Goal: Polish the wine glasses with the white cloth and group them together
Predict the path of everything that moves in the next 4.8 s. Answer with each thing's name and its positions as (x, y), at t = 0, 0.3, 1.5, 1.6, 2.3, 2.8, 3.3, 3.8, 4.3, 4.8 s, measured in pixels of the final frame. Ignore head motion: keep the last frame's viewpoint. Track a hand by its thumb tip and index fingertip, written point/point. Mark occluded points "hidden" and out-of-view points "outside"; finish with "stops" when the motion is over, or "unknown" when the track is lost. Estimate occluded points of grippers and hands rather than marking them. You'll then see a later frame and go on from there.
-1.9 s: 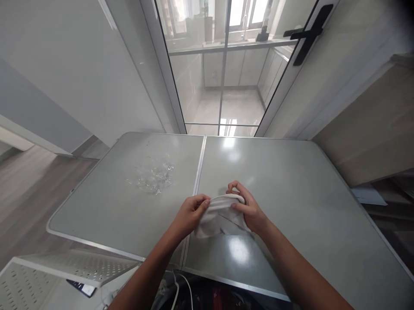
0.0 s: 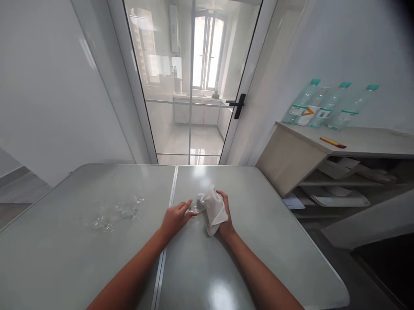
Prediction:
white cloth: (208, 217) (207, 217) (208, 219) (206, 218) (208, 219) (208, 218) (208, 218) (206, 220) (215, 214) (217, 217)
clear wine glass: (197, 206) (200, 212) (200, 215) (199, 214) (201, 214) (201, 213) (200, 212) (198, 220) (201, 215) (203, 217)
left hand: (196, 212)/(194, 202) (196, 217)/(198, 207) (198, 218)/(198, 207) (198, 217)/(198, 207) (197, 219)/(199, 209) (201, 218)/(200, 209) (196, 218)/(200, 209) (198, 218)/(199, 214) (199, 216)/(199, 209) (199, 224)/(199, 217)

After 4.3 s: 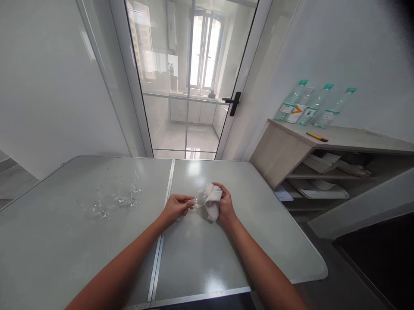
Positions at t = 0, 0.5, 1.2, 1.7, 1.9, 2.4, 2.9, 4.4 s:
white cloth: (211, 201) (212, 203) (207, 213) (203, 209) (206, 211) (214, 194) (206, 206) (225, 190)
clear wine glass: (197, 202) (199, 204) (201, 209) (199, 213) (203, 207) (199, 194) (200, 205) (194, 195)
left hand: (195, 203)/(195, 198) (196, 211)/(196, 205) (197, 212)/(191, 215) (199, 218)/(192, 205) (199, 213)/(189, 208) (192, 201)/(182, 202) (198, 207)/(186, 204) (194, 196)/(188, 202)
right hand: (212, 196)/(214, 184) (208, 202)/(205, 192) (202, 207)/(198, 205) (206, 218)/(201, 208) (203, 211)/(199, 200) (209, 197)/(210, 185) (201, 209)/(202, 189) (226, 185)/(225, 180)

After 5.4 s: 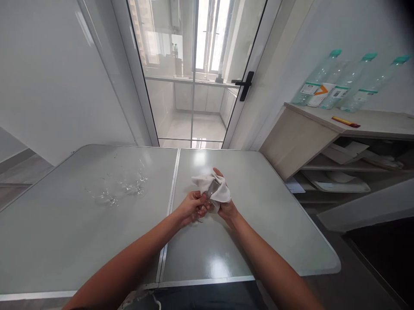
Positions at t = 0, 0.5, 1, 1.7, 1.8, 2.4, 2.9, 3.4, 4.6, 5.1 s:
white cloth: (215, 189) (214, 190) (210, 187) (217, 190) (218, 188) (210, 193) (204, 200) (212, 200) (204, 203) (204, 195)
clear wine glass: (208, 195) (207, 195) (202, 188) (212, 196) (212, 194) (200, 184) (196, 188) stops
left hand: (209, 193)/(204, 202) (210, 193)/(205, 201) (203, 195)/(196, 203) (210, 203)/(197, 204) (210, 199)/(199, 200) (201, 186)/(199, 181) (199, 185)/(196, 180) (198, 187)/(199, 177) (197, 185)/(195, 176) (200, 188)/(195, 176)
right hand: (212, 192)/(215, 171) (214, 190)/(206, 180) (203, 193)/(208, 175) (217, 178)/(215, 181) (217, 178)/(217, 181) (202, 189)/(205, 187) (202, 196)/(202, 192) (207, 187)/(208, 190) (204, 195)/(208, 187) (205, 196)/(207, 187)

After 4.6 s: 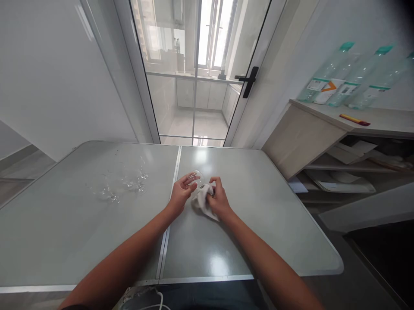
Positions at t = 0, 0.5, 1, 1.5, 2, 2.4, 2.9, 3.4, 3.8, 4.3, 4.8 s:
white cloth: (205, 201) (205, 193) (214, 201) (214, 193) (212, 194) (211, 195) (212, 197) (217, 200) (204, 201) (204, 201) (227, 187)
clear wine glass: (196, 183) (196, 184) (199, 183) (200, 184) (205, 189) (209, 196) (209, 194) (198, 182) (198, 182) (201, 180) (231, 167)
left hand: (198, 183)/(196, 174) (200, 186)/(196, 174) (198, 188)/(200, 175) (200, 188)/(198, 173) (205, 197)/(205, 180) (206, 201)/(211, 188) (208, 200)/(211, 185) (200, 187)/(194, 171) (200, 186)/(194, 169) (199, 185)/(190, 169) (193, 181)/(194, 174)
right hand: (205, 193)/(209, 185) (206, 194)/(208, 185) (207, 187)/(210, 191) (218, 183)/(222, 185) unknown

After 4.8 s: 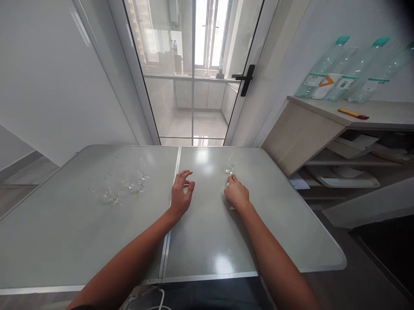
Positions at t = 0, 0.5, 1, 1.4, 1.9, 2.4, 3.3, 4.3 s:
white cloth: (227, 186) (226, 184) (208, 202) (207, 202) (205, 204) (209, 207) (220, 185) (213, 192)
clear wine glass: (138, 181) (138, 181) (138, 181) (140, 180) (177, 181) (199, 201) (207, 187) (205, 196)
left hand: (193, 182)/(193, 174) (191, 181)/(194, 177) (169, 171)/(171, 163) (152, 182)/(161, 171) (188, 187)/(194, 191) (208, 199)/(203, 189) (204, 194)/(200, 181) (206, 190)/(204, 201)
right hand: (231, 188)/(228, 177) (230, 187)/(228, 179) (211, 204)/(208, 205) (210, 204)/(208, 206) (205, 206)/(197, 182) (201, 197)/(200, 197) (228, 177)/(227, 183) (219, 201)/(210, 176)

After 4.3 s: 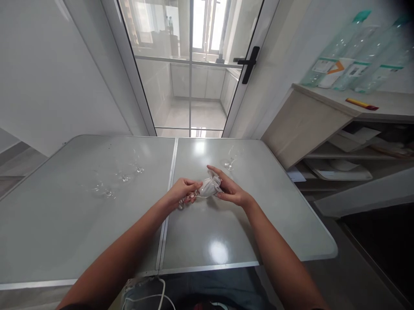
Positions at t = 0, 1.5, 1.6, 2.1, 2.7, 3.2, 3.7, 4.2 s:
clear wine glass: (202, 191) (207, 186) (208, 186) (205, 195) (210, 186) (206, 193) (206, 185) (204, 185)
left hand: (203, 183)/(201, 195) (208, 191)/(204, 184) (208, 194)/(204, 183) (205, 183)/(204, 201) (208, 193)/(203, 183) (207, 184)/(204, 198) (207, 190)/(202, 184) (206, 191)/(202, 185)
right hand: (216, 195)/(208, 170) (220, 171)/(207, 173) (221, 169)/(207, 172) (220, 187)/(207, 184) (220, 169)/(207, 172) (219, 179)/(207, 182) (217, 170)/(206, 174) (215, 171)/(205, 174)

